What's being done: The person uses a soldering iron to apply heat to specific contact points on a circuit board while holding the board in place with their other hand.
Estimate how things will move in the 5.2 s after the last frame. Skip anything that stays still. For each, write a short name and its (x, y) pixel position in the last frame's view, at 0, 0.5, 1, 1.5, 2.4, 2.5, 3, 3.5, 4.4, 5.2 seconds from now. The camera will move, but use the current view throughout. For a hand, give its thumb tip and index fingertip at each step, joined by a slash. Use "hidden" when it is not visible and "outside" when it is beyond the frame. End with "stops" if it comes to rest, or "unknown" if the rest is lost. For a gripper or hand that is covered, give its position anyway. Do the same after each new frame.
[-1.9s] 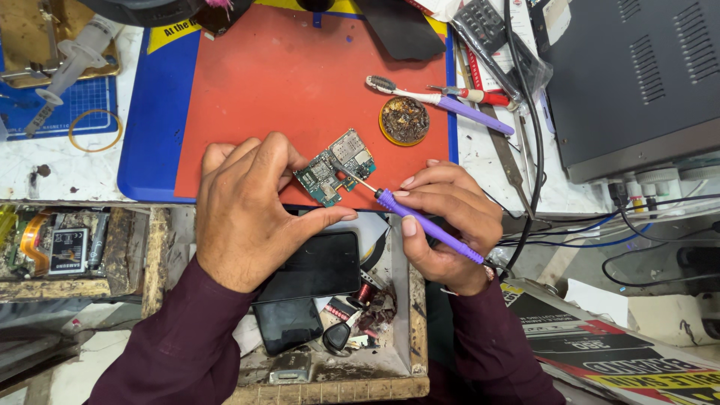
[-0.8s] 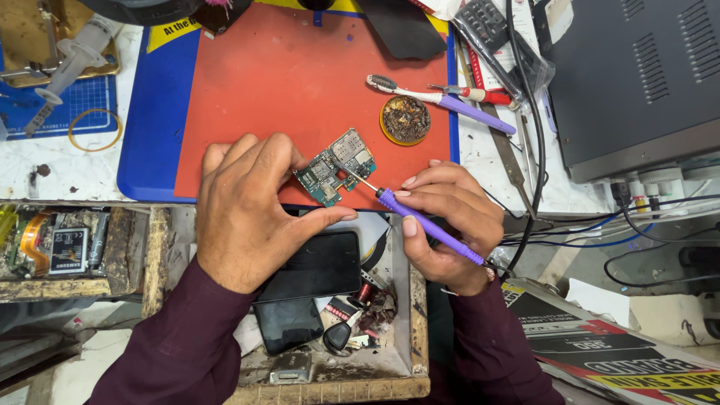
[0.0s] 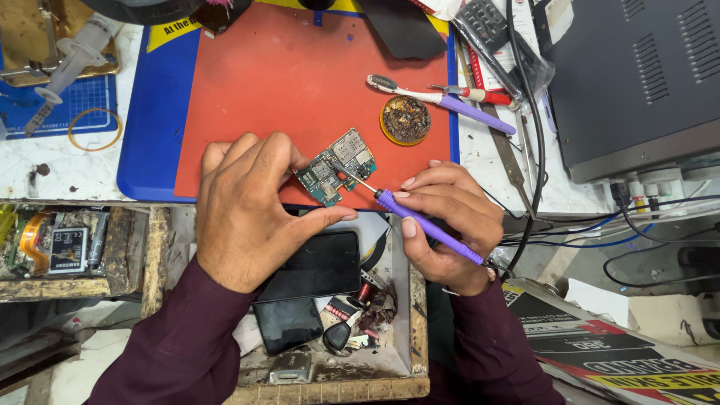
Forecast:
purple soldering iron: (419, 222) (421, 220) (422, 221) (422, 223) (432, 221) (443, 212) (457, 195) stops
phone circuit board: (335, 168) (335, 168) (335, 168) (335, 168) (339, 171) (341, 172) (347, 179) stops
left hand: (353, 221)/(293, 177) (353, 221)/(293, 177) (353, 221)/(293, 177) (351, 222)/(293, 176) (351, 221)/(299, 178) (348, 222)/(304, 173) (341, 216)/(318, 157) stops
right hand: (404, 215)/(403, 194) (405, 214)/(403, 194) (405, 215)/(404, 195) (406, 215)/(404, 197) (417, 215)/(416, 193) (432, 210)/(429, 187) (443, 198)/(437, 179) stops

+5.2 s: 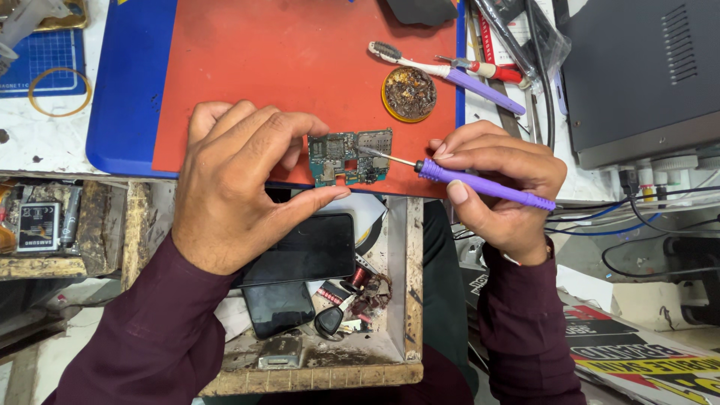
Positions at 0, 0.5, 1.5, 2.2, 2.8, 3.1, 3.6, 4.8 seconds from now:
purple soldering iron: (466, 180) (467, 179) (481, 166) (492, 171) (487, 175) (476, 161) (480, 175) (470, 192)
phone circuit board: (349, 156) (349, 157) (336, 150) (354, 158) (339, 151) (341, 151) (341, 147) (334, 167)
left hand: (343, 196)/(318, 131) (343, 196)/(318, 131) (357, 219)/(294, 129) (371, 209)/(332, 114) (374, 192)/(299, 104) (367, 205)/(298, 108) (372, 202)/(292, 115) (305, 182)/(303, 114)
right hand: (449, 181)/(444, 159) (448, 180)/(443, 158) (474, 166)/(463, 143) (492, 170)/(465, 140) (469, 168)/(454, 146) (465, 157)/(448, 132) (455, 171)/(449, 151) (437, 181)/(439, 166)

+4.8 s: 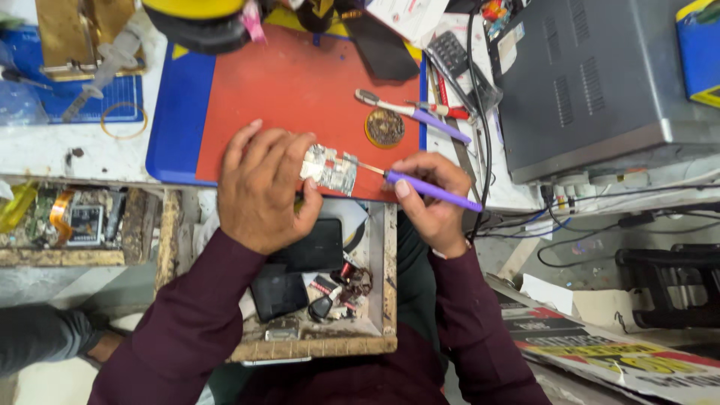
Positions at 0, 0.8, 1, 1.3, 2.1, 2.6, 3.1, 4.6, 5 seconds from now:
purple soldering iron: (421, 187) (415, 171) (413, 176) (413, 173) (415, 174) (416, 173) (423, 149) (416, 153) (414, 154)
right hand: (398, 180)/(400, 169) (391, 174)/(386, 165) (392, 176)/(386, 166) (391, 175)/(387, 166) (391, 174)/(388, 166) (393, 171)/(391, 163) (401, 138)/(398, 151) (390, 143)/(389, 153) (389, 143)/(387, 154)

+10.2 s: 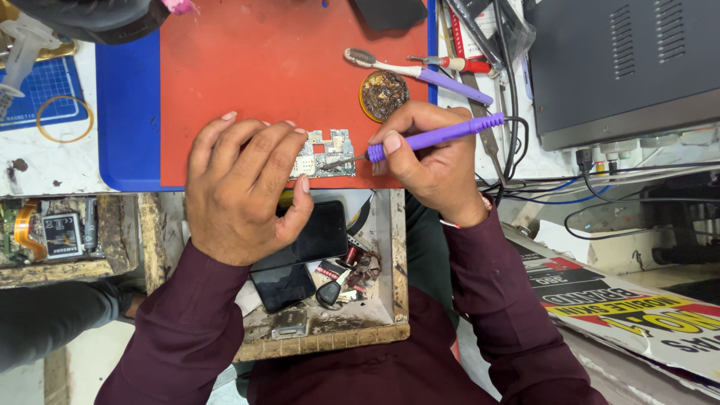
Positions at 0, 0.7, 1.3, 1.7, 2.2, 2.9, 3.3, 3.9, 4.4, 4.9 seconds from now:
purple soldering iron: (419, 142) (420, 143) (420, 140) (418, 140) (419, 141) (420, 140) (419, 139) (421, 140) (420, 140) (376, 183)
phone circuit board: (324, 155) (324, 155) (324, 155) (324, 155) (322, 157) (322, 155) (323, 155) (323, 155) (323, 156) (297, 200)
left hand: (300, 178)/(300, 131) (301, 178)/(299, 132) (300, 178)/(299, 133) (301, 177)/(300, 132) (301, 177)/(298, 131) (301, 177)/(298, 131) (301, 176)/(300, 132) (301, 177)/(300, 133) (301, 177)/(300, 132) (273, 231)/(266, 190)
right hand: (384, 134)/(382, 147) (384, 132)/(383, 147) (385, 133)/(384, 147) (382, 131)/(381, 145) (385, 132)/(384, 147) (386, 133)/(384, 148) (386, 131)/(382, 146) (386, 131)/(385, 147) (386, 131)/(385, 146) (350, 188)/(348, 195)

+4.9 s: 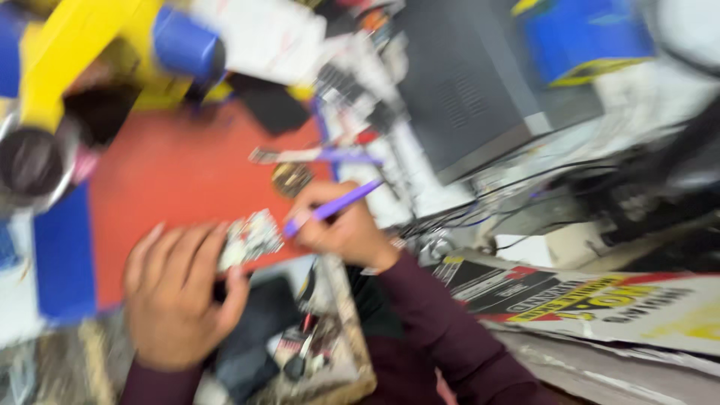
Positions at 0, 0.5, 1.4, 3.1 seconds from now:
purple soldering iron: (321, 213) (230, 312) (591, 183) (433, 132)
phone circuit board: (250, 239) (327, 210) (485, 150) hidden
right hand: (296, 220)/(297, 226) (210, 335)/(216, 335) (566, 163)/(550, 170) (420, 144)/(414, 153)

